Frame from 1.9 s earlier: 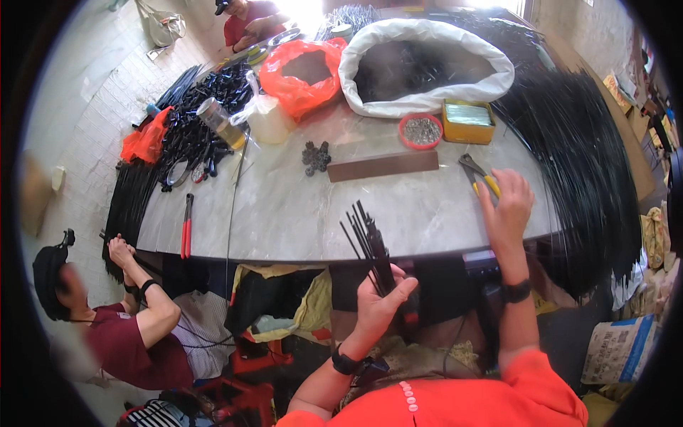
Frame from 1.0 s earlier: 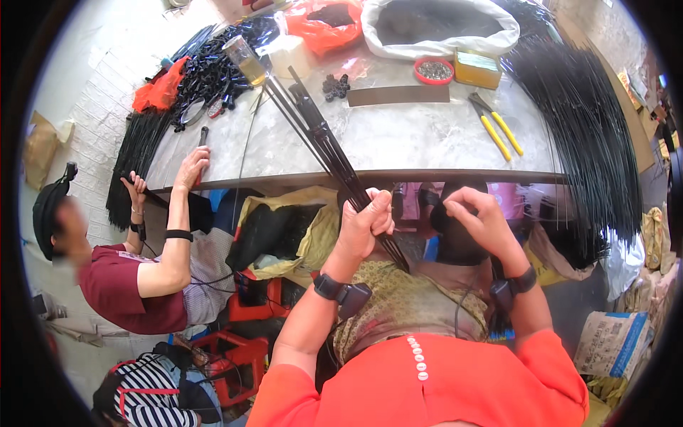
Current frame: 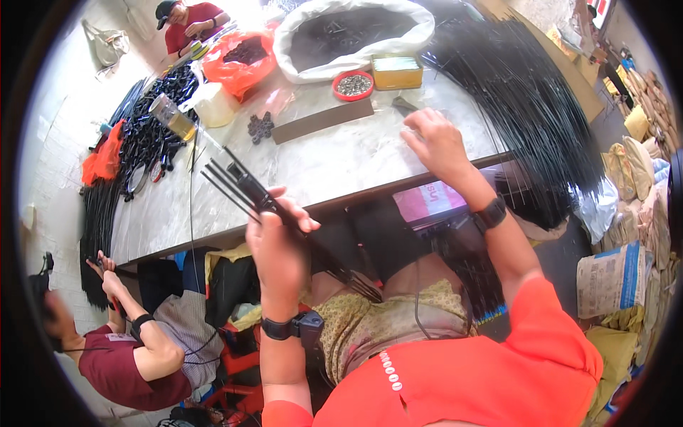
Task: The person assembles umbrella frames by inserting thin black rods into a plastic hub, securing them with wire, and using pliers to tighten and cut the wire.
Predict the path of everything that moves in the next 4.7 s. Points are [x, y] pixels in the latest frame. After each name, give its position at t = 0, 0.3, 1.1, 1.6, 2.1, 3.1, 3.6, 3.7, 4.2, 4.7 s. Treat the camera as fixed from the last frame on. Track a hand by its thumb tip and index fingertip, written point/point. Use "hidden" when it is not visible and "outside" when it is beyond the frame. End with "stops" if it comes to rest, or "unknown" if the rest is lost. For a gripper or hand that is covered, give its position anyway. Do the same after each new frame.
black umbrella rib frame: [290, 230] [294, 227] [285, 220] [293, 223] [306, 230] [297, 231] [294, 236] [293, 235] [293, 235] [292, 243]
left hand: [263, 214]/[282, 189] [242, 197]/[288, 187] [245, 204]/[281, 192] [248, 199]/[285, 190] [269, 207]/[300, 201] [265, 215]/[299, 201] [262, 221]/[293, 205] [264, 219]/[299, 203] [261, 221]/[294, 202] [254, 238]/[289, 219]
right hand: [407, 131]/[411, 126] [375, 95]/[379, 95] [352, 77]/[354, 78] [369, 65]/[363, 69] [377, 122]/[363, 113] [331, 194]/[328, 194] [314, 236]/[316, 227] [313, 240]/[315, 232] [316, 237]/[315, 227] [315, 236]/[318, 227]

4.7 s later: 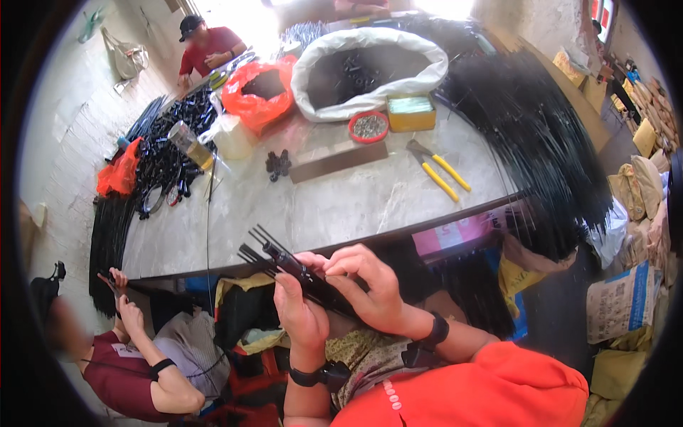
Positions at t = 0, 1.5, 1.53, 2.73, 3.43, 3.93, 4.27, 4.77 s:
black umbrella rib frame: [312, 283] [314, 282] [314, 282] [322, 260] [325, 264] [331, 263] [336, 262] [340, 262]
yellow-handled pliers: [434, 168] [434, 168] [434, 168] [432, 183] [374, 272] [376, 274] [380, 272] [381, 268]
left hand: [276, 278]/[309, 259] [288, 272]/[324, 258] [289, 272]/[325, 258] [291, 237]/[327, 237] [300, 237]/[330, 241] [309, 237]/[339, 243] [313, 241]/[344, 241] [319, 237]/[343, 237]
right hand: [333, 277]/[337, 270] [326, 279]/[332, 269] [327, 277]/[332, 265] [445, 175]/[418, 196] [381, 290]/[381, 289] [385, 289]/[375, 282] [389, 284]/[381, 277] [385, 282]/[393, 284]

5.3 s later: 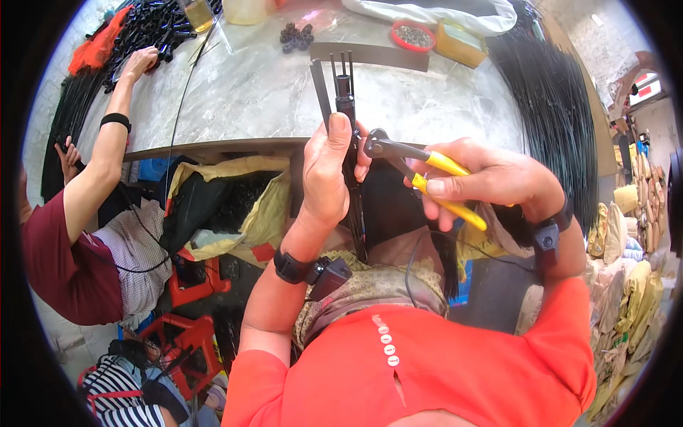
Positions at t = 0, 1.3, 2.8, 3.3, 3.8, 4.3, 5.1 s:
black umbrella rib frame: [350, 158] [337, 157] [396, 221] [514, 251] [437, 214] [410, 181] [401, 171]
yellow-handled pliers: [423, 171] [438, 128] [486, 108] stops
left hand: [333, 112]/[362, 132] [346, 142]/[348, 128] [367, 196]/[382, 190] [415, 265]/[414, 251] [401, 249]/[399, 230] [350, 198]/[352, 185] [348, 99]/[396, 76]
right hand: [428, 186]/[418, 188] [429, 131]/[435, 146] [495, 260]/[465, 171] [643, 233]/[624, 256] [444, 194]/[416, 219] [376, 171]/[368, 207] [418, 124]/[387, 112]

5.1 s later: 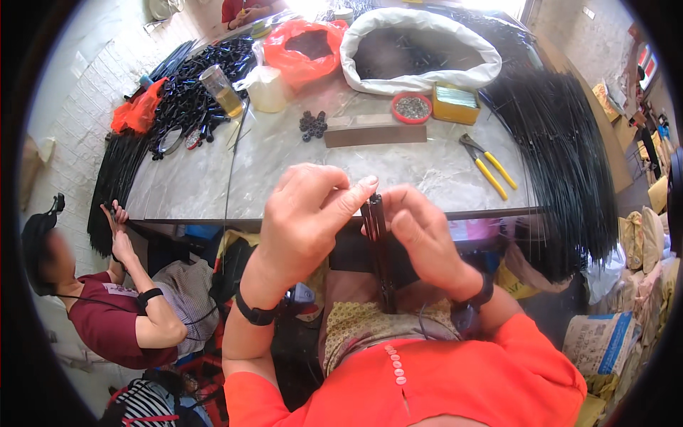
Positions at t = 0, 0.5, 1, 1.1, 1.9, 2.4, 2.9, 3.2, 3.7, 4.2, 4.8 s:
black umbrella rib frame: [380, 251] [377, 257] [377, 270] [378, 272] [379, 267] [374, 264] [378, 272] [377, 274] [379, 272] [378, 273] [385, 270]
thin silver wire: hidden [342, 192] [355, 198] [356, 196] [370, 197] [361, 206] [369, 229] [372, 232] [371, 243] [368, 237] [392, 221]
left hand: [339, 201]/[368, 182] [323, 201]/[321, 189] [338, 218]/[347, 211] [336, 219]/[342, 213] [339, 218]/[342, 219] [329, 218]/[332, 218] [332, 228]/[338, 225] [330, 226]/[335, 223] [347, 219]/[355, 217] [354, 226]/[350, 201] [371, 244]/[363, 228]
right hand: [388, 216]/[372, 204] [376, 202]/[363, 206] [376, 224]/[363, 214] [376, 226]/[364, 213] [361, 247]/[355, 222] [369, 235]/[362, 218] [375, 245]/[372, 237] [380, 239]/[372, 233] [387, 247]/[389, 233] [380, 238]/[388, 230] [389, 249]/[384, 226]

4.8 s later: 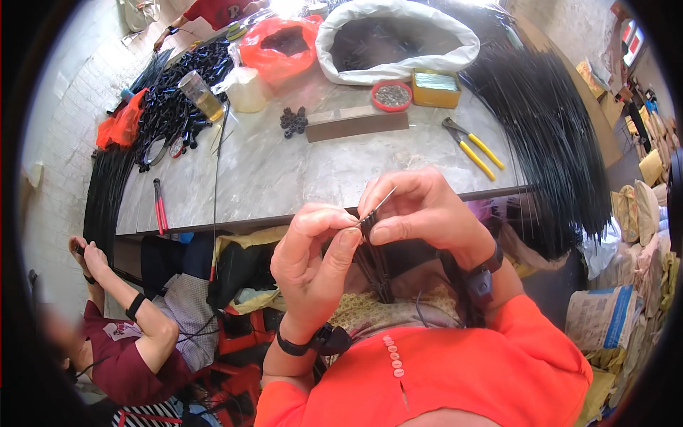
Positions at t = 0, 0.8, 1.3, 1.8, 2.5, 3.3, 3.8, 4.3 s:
black umbrella rib frame: [374, 259] [377, 261] [374, 264] [384, 269] [383, 270] [391, 244] [355, 210] [331, 210]
thin silver wire: [376, 209] [377, 211] [378, 221] [389, 234] [383, 242] [373, 220] [359, 191] [342, 193]
left hand: [357, 235]/[347, 219] [361, 236]/[347, 214] [356, 243]/[349, 228] [370, 246]/[362, 232] [370, 249]/[365, 220] [367, 224]/[364, 197] [349, 199]/[346, 172] [330, 204]/[327, 178]
right hand: [375, 238]/[369, 215] [374, 240]/[372, 223] [379, 241]/[372, 235] [381, 251]/[380, 239] [400, 243]/[393, 235] [392, 225]/[386, 215] [367, 112]/[369, 116] [375, 91]/[378, 90]

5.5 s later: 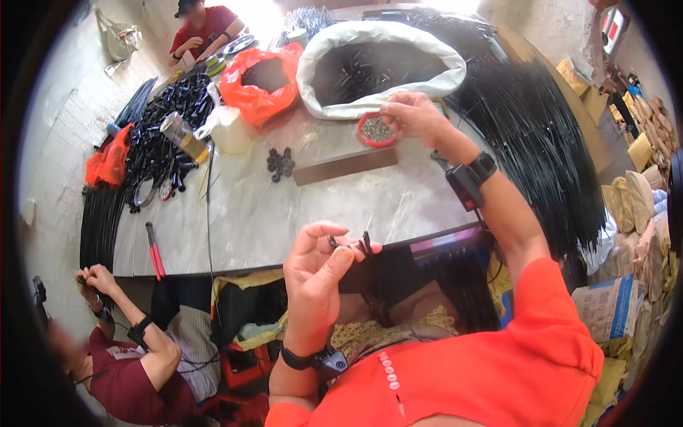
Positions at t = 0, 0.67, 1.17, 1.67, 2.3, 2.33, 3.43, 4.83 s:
black umbrella rib frame: [368, 283] [356, 286] [336, 284] [359, 283] [378, 293] [377, 295] [365, 292] [355, 295]
thin silver wire: [357, 244] [365, 243] [351, 246] [367, 241] [384, 249] [382, 251] [360, 249] hidden
round black plastic hub: hidden hidden [295, 158] [349, 170] [368, 207] [367, 207] [352, 228] [330, 257]
left hand: [348, 251]/[343, 228] [349, 256]/[342, 233] [335, 260]/[329, 237] [353, 256]/[345, 230] [368, 264]/[353, 229] [366, 262]/[352, 228] [357, 253]/[337, 221] [339, 266]/[326, 233]
right hand: [385, 106]/[383, 113] [328, 144]/[332, 143] [298, 157]/[302, 154] [361, 159]/[339, 163] [381, 205]/[359, 197] [379, 204]/[357, 197] [360, 215]/[348, 217] [336, 252]/[329, 232]

